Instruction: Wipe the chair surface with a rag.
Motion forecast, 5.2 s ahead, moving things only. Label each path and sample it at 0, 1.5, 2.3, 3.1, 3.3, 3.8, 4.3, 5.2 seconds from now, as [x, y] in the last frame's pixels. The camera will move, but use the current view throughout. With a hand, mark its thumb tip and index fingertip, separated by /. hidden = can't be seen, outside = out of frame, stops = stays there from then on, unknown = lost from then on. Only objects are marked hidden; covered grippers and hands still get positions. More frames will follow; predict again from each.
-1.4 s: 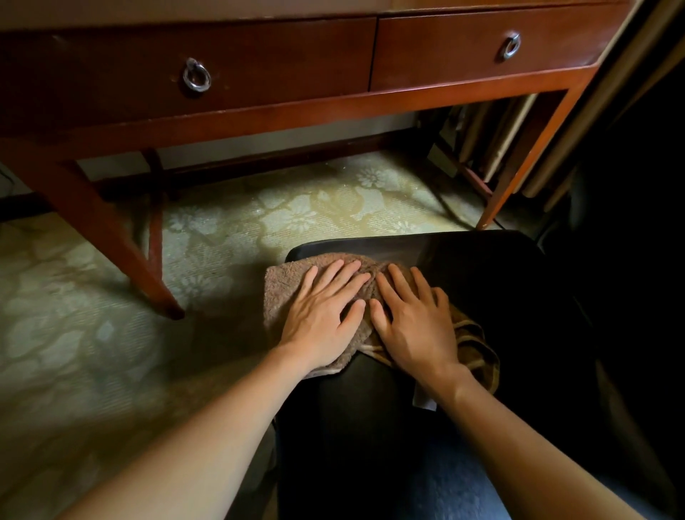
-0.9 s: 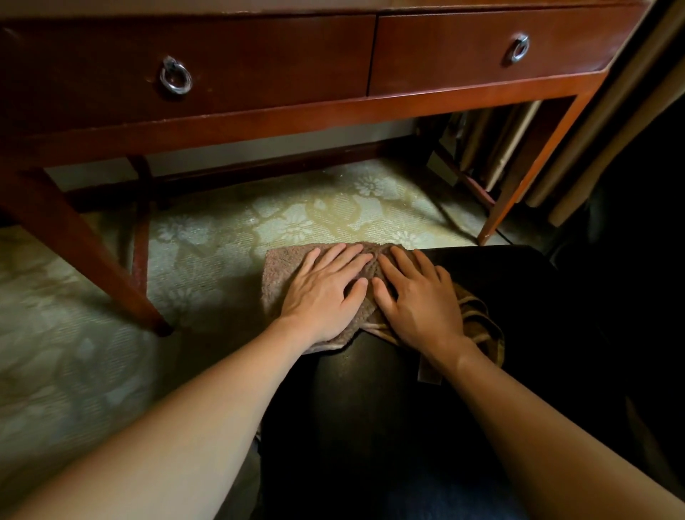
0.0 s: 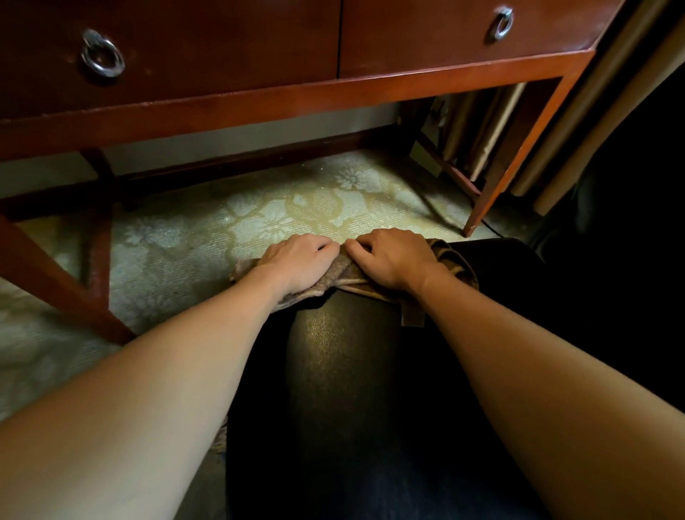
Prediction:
brown rag: [348, 274] [288, 319] [305, 466] outside outside outside outside outside
black leather swivel chair: [439, 386] [439, 386] [439, 386] [506, 436] [514, 443] [504, 427] [510, 442] [523, 454]
left hand: [334, 242]/[332, 266] [253, 315]/[251, 281] [266, 518]/[253, 429] outside outside outside outside outside
right hand: [347, 239]/[355, 257] [266, 315]/[279, 272] [280, 514]/[290, 411] outside outside outside outside outside

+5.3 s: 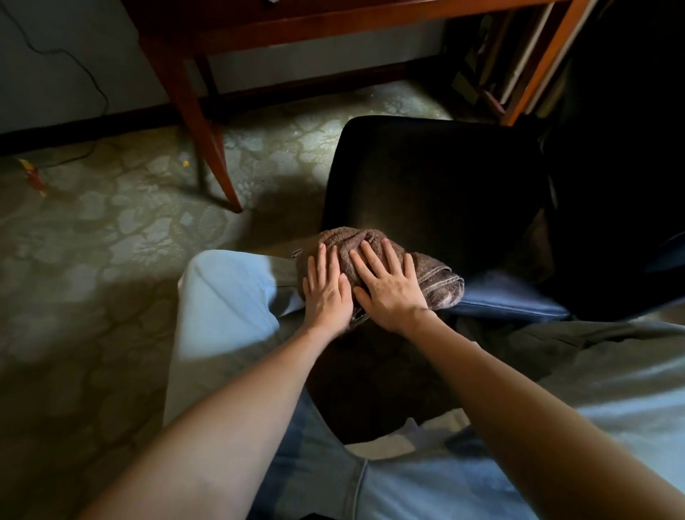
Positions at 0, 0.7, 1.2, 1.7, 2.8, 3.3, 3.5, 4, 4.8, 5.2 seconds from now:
brown rag: [369, 268] [362, 264] [360, 261] [360, 255] [364, 263] [398, 275] [416, 278] [421, 282] [445, 281] [452, 277]
black leather swivel chair: [471, 206] [468, 209] [467, 208] [470, 211] [468, 211] [466, 210] [461, 212] [457, 213] [451, 217] [451, 217]
left hand: [338, 275]/[330, 250] [338, 273]/[325, 245] [332, 268]/[322, 243] [328, 259]/[318, 232] [348, 274]/[332, 245] [386, 299]/[380, 275] [399, 303]/[402, 279] [403, 298]/[417, 260] [437, 299]/[448, 262] [455, 286]/[472, 254]
right hand: [354, 285]/[354, 249] [358, 286]/[352, 248] [355, 284]/[348, 248] [350, 273]/[345, 238] [367, 292]/[361, 250] [415, 305]/[420, 262] [430, 304]/[446, 266] [421, 302]/[446, 279] [456, 295]/[477, 280] [473, 286]/[489, 273]

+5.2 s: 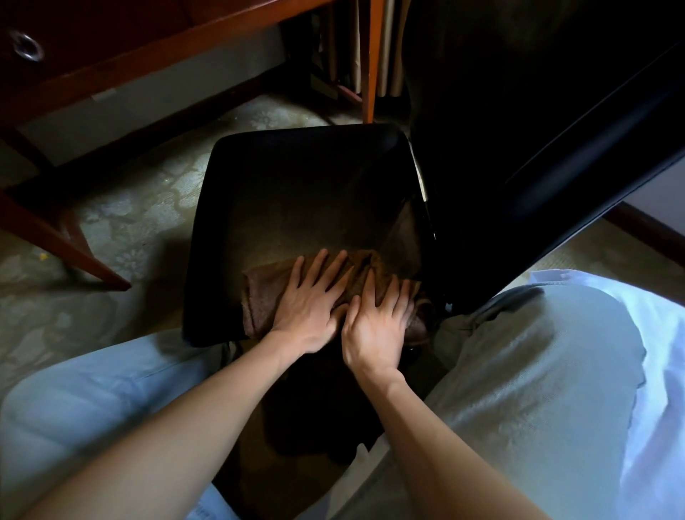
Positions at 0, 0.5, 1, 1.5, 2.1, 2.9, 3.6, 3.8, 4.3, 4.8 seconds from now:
brown rag: [340, 295] [349, 281] [359, 258] [362, 226] [362, 210] [360, 194] [354, 156] [352, 148] [341, 138] [324, 137]
left hand: [347, 302]/[352, 263] [359, 277]/[363, 243] [369, 243]/[370, 213] [375, 210]/[375, 182] [376, 195]/[374, 171] [362, 187]/[364, 169] [359, 144]/[362, 127] [356, 136]/[359, 119] [343, 124]/[343, 115] [328, 129]/[327, 116]
right hand: [359, 299]/[375, 276] [374, 272]/[386, 257] [382, 234]/[394, 211] [385, 204]/[396, 184] [381, 194]/[395, 176] [375, 192]/[390, 169] [365, 148]/[385, 130] [364, 138]/[382, 120] [353, 127]/[361, 106] [339, 131]/[344, 114]

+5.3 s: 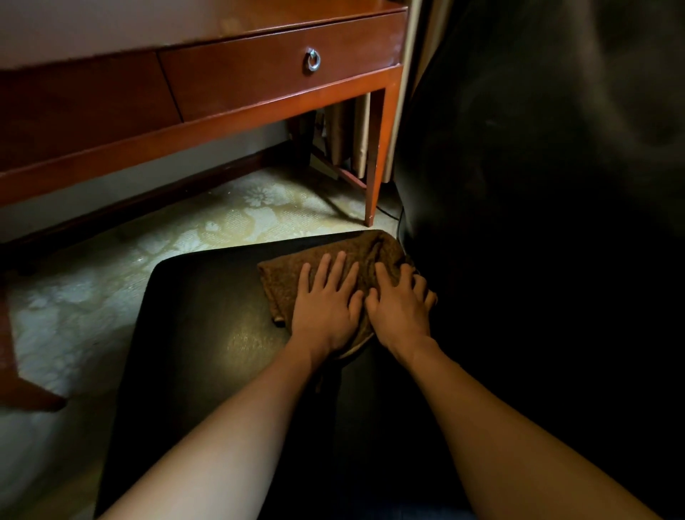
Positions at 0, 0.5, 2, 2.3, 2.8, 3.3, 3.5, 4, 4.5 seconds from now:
brown rag: [351, 289] [369, 359] outside outside outside outside outside outside outside
black leather swivel chair: [321, 359] [321, 359] [321, 359] [321, 359] [321, 359] [321, 359] [321, 359] [346, 395] [362, 444]
left hand: [360, 292]/[354, 262] [377, 371]/[368, 330] outside outside outside outside outside outside outside
right hand: [373, 288]/[381, 260] [394, 367]/[406, 332] outside outside outside outside outside outside outside

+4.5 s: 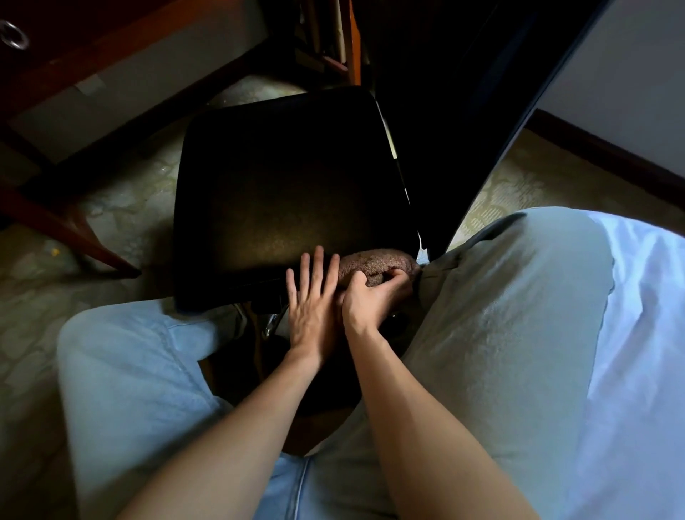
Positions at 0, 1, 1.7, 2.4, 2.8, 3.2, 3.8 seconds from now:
brown rag: [372, 270] [299, 282] [322, 276] [326, 283] [335, 297] [362, 300] [350, 314]
black leather swivel chair: [319, 184] [302, 183] [301, 183] [298, 181] [297, 185] [303, 196] [304, 192]
left hand: [342, 294]/[328, 254] [275, 298]/[258, 263] [301, 304]/[296, 265] [273, 299]/[276, 265] [272, 295]/[304, 260] [285, 299]/[331, 261] [297, 298]/[308, 264]
right hand: [362, 276]/[385, 272] [299, 291]/[320, 290] [319, 284]/[338, 274] [328, 281]/[344, 276] [334, 295]/[350, 296] [359, 301]/[385, 311] [347, 315]/[378, 332]

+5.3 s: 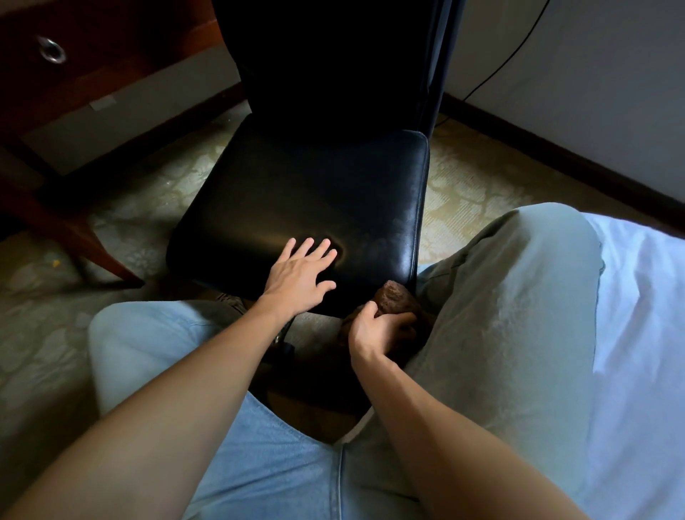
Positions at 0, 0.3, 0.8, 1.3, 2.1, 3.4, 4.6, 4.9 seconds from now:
brown rag: [392, 302] [404, 289] [407, 278] [398, 276] [388, 276] stops
left hand: [335, 279]/[334, 246] [351, 271]/[346, 240] [368, 263]/[359, 232] [364, 257]/[368, 226] [355, 255]/[372, 225] [333, 266]/[342, 237] [372, 255]/[373, 221] [332, 287]/[340, 244]
right hand: [374, 304]/[407, 318] [388, 294]/[423, 299] [388, 284]/[422, 288] [380, 281]/[410, 282] [367, 281]/[396, 280] [366, 277]/[402, 277] [378, 280]/[407, 284] [374, 281]/[399, 282]

